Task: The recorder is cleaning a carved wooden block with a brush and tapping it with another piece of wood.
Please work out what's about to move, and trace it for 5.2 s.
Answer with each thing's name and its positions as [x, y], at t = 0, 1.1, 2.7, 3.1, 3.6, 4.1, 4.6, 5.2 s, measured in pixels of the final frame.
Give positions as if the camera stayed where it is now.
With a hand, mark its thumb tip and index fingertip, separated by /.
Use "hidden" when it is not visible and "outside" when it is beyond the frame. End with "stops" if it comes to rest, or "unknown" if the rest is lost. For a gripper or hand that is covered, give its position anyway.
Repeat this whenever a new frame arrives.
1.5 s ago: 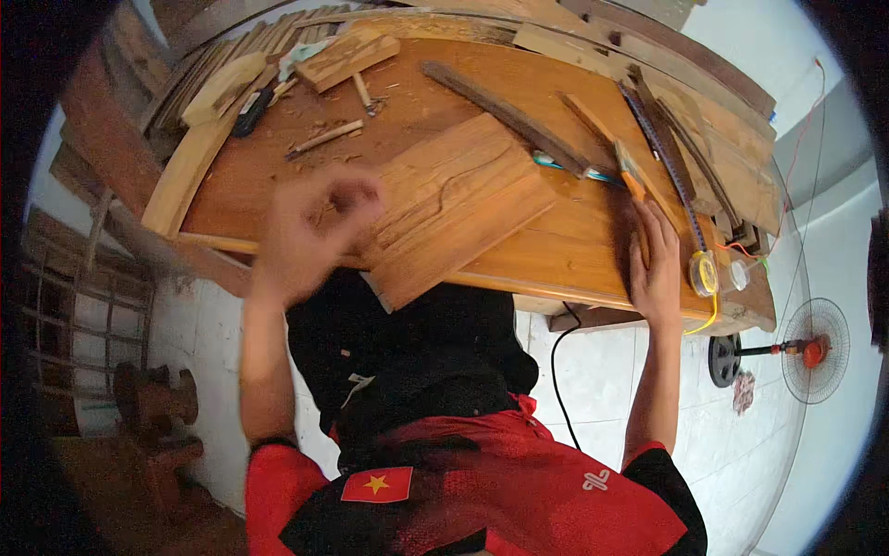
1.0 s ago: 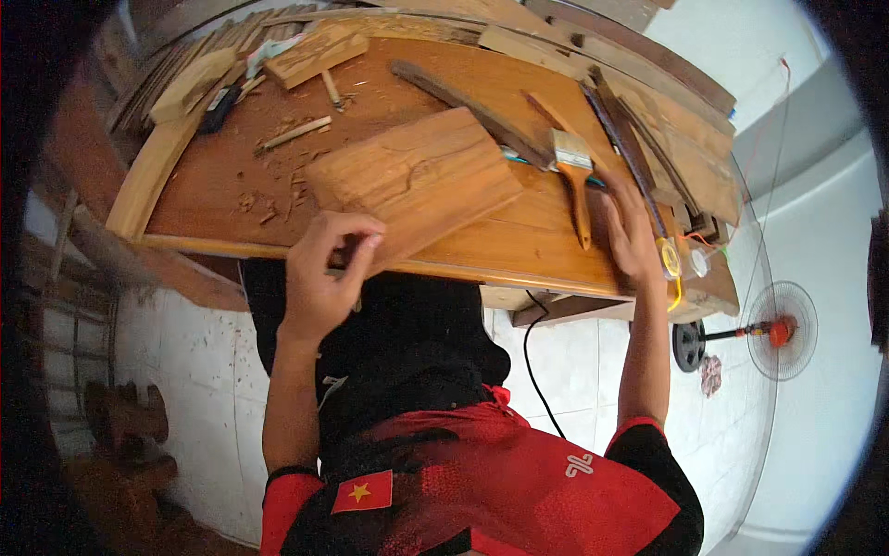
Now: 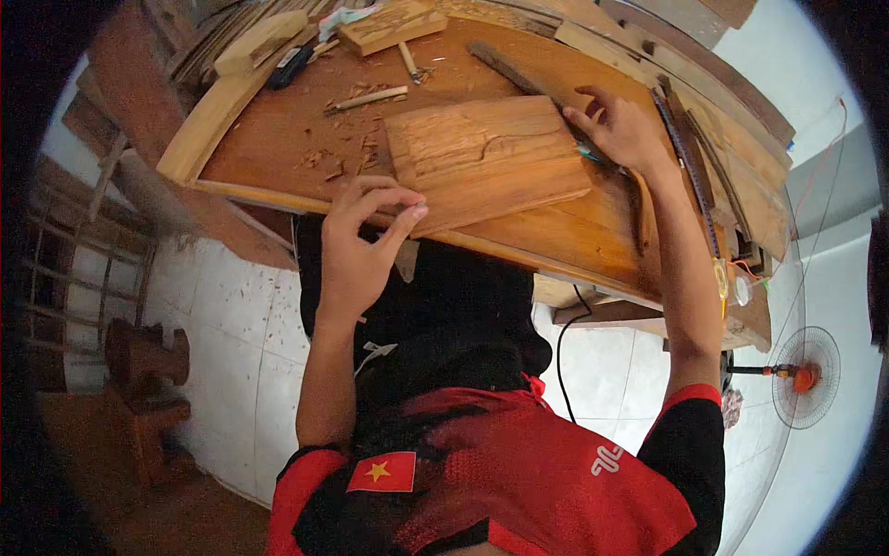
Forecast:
long dark wooden stick: [535, 89] [551, 173] [565, 195] [523, 236] [518, 233] [516, 234] [515, 243] [530, 222]
left hand: [417, 212]/[410, 202] [427, 198]/[420, 193] [428, 200]/[420, 199] [426, 201]/[418, 199] [427, 203]/[419, 198] [428, 202]/[422, 198] [428, 204]/[420, 202] [447, 224]/[424, 167]
right hand: [570, 110]/[582, 98] [613, 257]/[617, 237] [606, 307]/[616, 278] [605, 310]/[612, 280] [599, 308]/[607, 279] [600, 304]/[606, 277] [596, 310]/[610, 280] [598, 315]/[608, 285]

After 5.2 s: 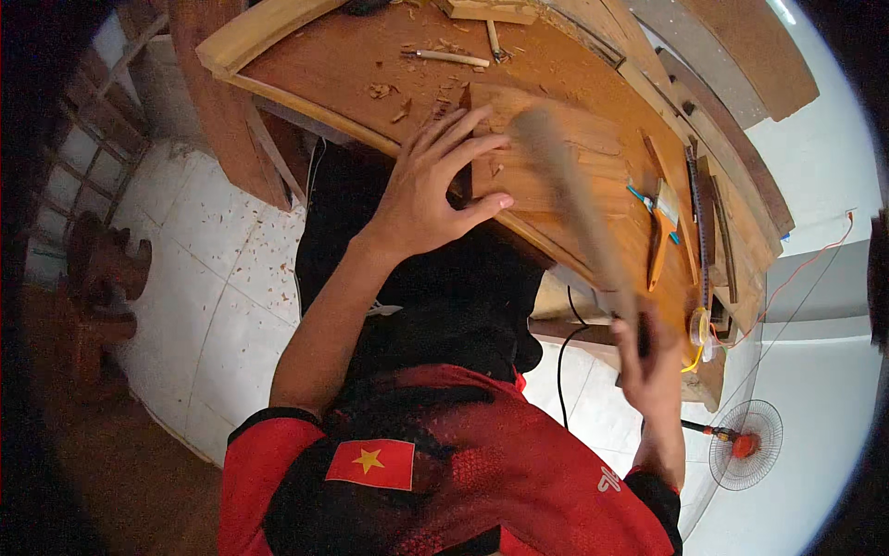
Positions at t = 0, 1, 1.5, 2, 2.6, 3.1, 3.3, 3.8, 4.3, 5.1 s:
long dark wooden stick: [590, 225] [578, 227] [616, 197] [643, 184] [663, 198] [600, 219] [573, 228] [583, 212] [603, 203] [621, 180]
left hand: [499, 202]/[497, 141] [500, 205]/[487, 121] [502, 202]/[494, 123] [503, 199]/[496, 123] [500, 199]/[505, 163] [497, 194]/[492, 178] [498, 194]/[488, 181] [500, 192]/[488, 182] [499, 198]/[481, 109] [487, 161]/[483, 84]
right hand: [614, 327]/[626, 303] [614, 317]/[627, 295] [624, 313]/[636, 291] [627, 311]/[636, 293] [662, 316]/[658, 305] [622, 314]/[620, 308] [609, 314]/[611, 307] [607, 312]/[610, 306] [617, 310]/[622, 293] [634, 286]/[630, 276]

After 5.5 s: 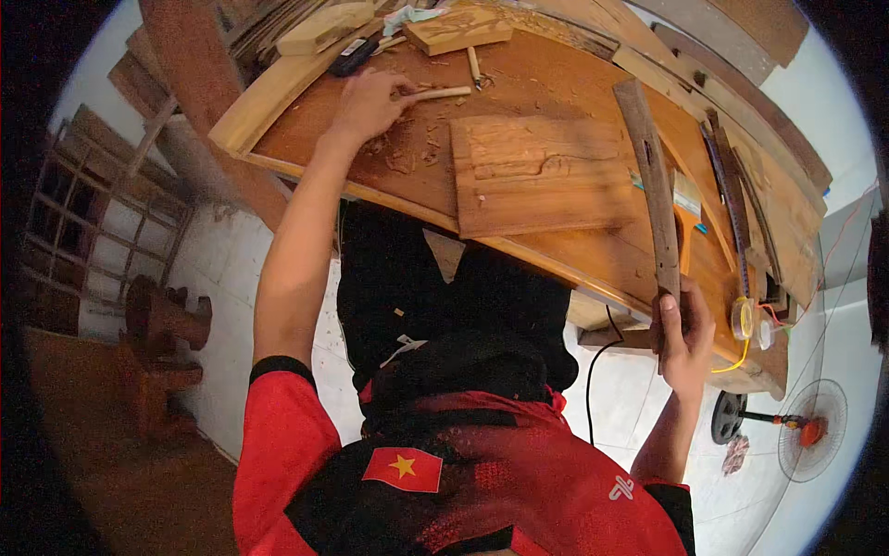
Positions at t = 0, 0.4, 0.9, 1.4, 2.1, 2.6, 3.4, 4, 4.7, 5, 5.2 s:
long dark wooden stick: [658, 202] [662, 225] [626, 212] [625, 217] [637, 212] [665, 198] stops
wood-handled carving knife: [433, 95] [494, 190] [506, 196] [507, 192] [509, 193] [510, 193] [510, 192] [518, 205] [414, 90] [384, 82] [384, 83]
left hand: [409, 95]/[407, 83] [460, 199]/[464, 181] [463, 208]/[469, 187] [449, 208]/[450, 193] [446, 211]/[444, 193] [446, 212]/[447, 200] [450, 215]/[451, 203] [485, 229]/[482, 191] [398, 100]/[389, 95] [388, 80]/[382, 74] [478, 62]/[470, 54]
right hand: [663, 297]/[658, 286] [663, 305]/[654, 298] [636, 301]/[631, 301] [637, 305]/[633, 299] [638, 287]/[631, 287] [663, 252]/[650, 259] [658, 256]/[645, 250] [658, 258]/[646, 252] [657, 261]/[648, 262] stops

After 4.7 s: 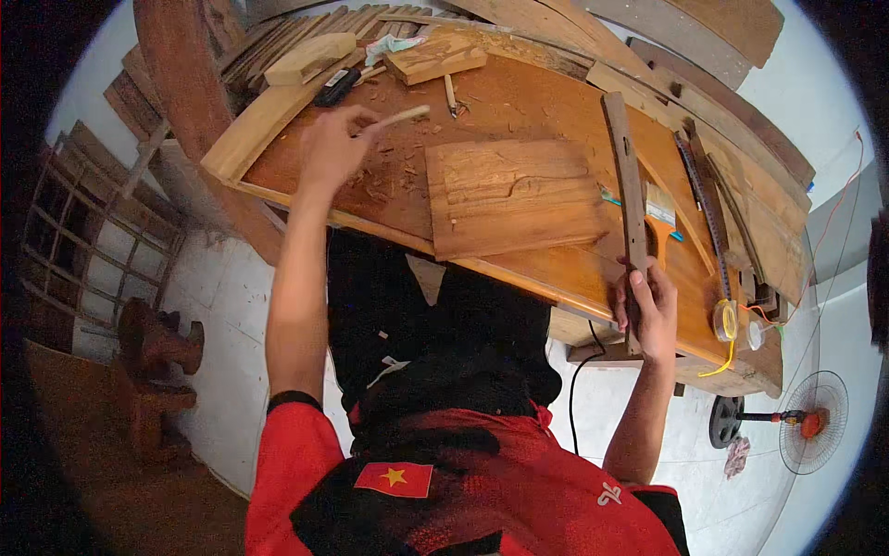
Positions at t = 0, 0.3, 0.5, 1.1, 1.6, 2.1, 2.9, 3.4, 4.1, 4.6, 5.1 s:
long dark wooden stick: [632, 211] [634, 211] [636, 213] [633, 208] [635, 212] [638, 219] [635, 224] [634, 222] [633, 224] [610, 234] [593, 238]
wood-handled carving knife: [394, 118] [371, 110] [369, 111] [363, 116] stops
small wooden peg: hidden hidden hidden hidden hidden [472, 213] [497, 212] stops
left hand: [379, 130]/[371, 124] [370, 110]/[365, 103] [455, 89]/[448, 81] [485, 90]/[480, 82] [449, 212]/[442, 205] [466, 222]/[462, 215] [489, 222]/[484, 214] stops
right hand: [632, 271]/[623, 274] [634, 274]/[626, 273] [633, 275]/[624, 272] [631, 284]/[625, 272] [636, 278]/[623, 267] [642, 278]/[625, 261] [639, 285]/[624, 265] [638, 287]/[622, 267] [633, 289]/[622, 272] [618, 299]/[613, 288] [619, 341]/[631, 316]

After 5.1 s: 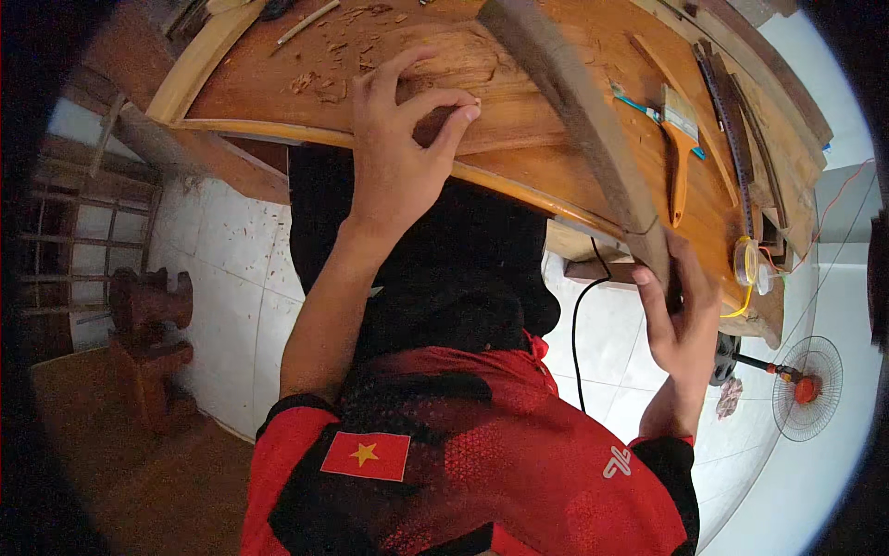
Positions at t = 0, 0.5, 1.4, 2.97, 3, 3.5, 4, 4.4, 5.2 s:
long dark wooden stick: [600, 139] [625, 141] [626, 145] [581, 174] [599, 161] [580, 168] [575, 180] [614, 121] [532, 75]
left hand: [467, 114]/[461, 103] [470, 116]/[463, 105] [465, 148]/[444, 100] [496, 150]/[437, 60] [496, 150]/[437, 59] [493, 148]/[434, 62] [498, 150]/[435, 64] [496, 150]/[429, 58] [376, 148]/[331, 74]
right hand: [631, 272]/[645, 241] [638, 291]/[655, 251] [648, 285]/[656, 260] [657, 272]/[672, 242] [660, 272]/[677, 242] [640, 279]/[661, 246] [624, 284]/[644, 253] [643, 267]/[660, 233] [619, 138]/[626, 101]

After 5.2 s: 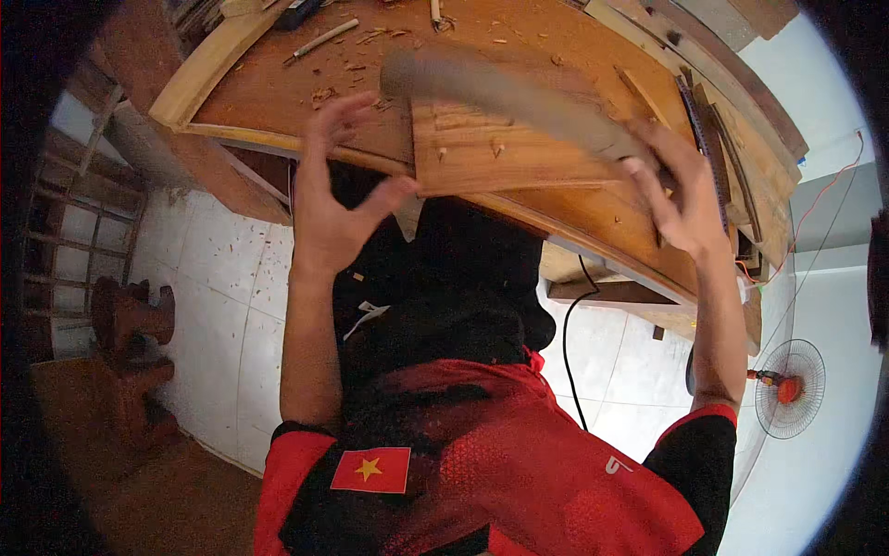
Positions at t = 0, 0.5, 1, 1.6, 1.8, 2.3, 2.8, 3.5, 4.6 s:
long dark wooden stick: [542, 111] [529, 129] [521, 150] [560, 102] [547, 109] [547, 116] [632, 125] [613, 162] [676, 174]
left hand: [406, 171]/[365, 95] [457, 200]/[402, 97] [454, 198]/[427, 85] [462, 203]/[432, 87] [461, 203]/[433, 87] [461, 206]/[435, 89] [477, 248]/[497, 150] [484, 248]/[508, 164] [428, 18]/[434, 17]
right hand: [617, 171]/[623, 137] [625, 176]/[627, 142] [619, 177]/[620, 147] [627, 183]/[628, 157] [628, 185]/[631, 160] [626, 190]/[632, 163] [670, 220]/[665, 204] [642, 251]/[644, 237] [664, 237]/[639, 232]

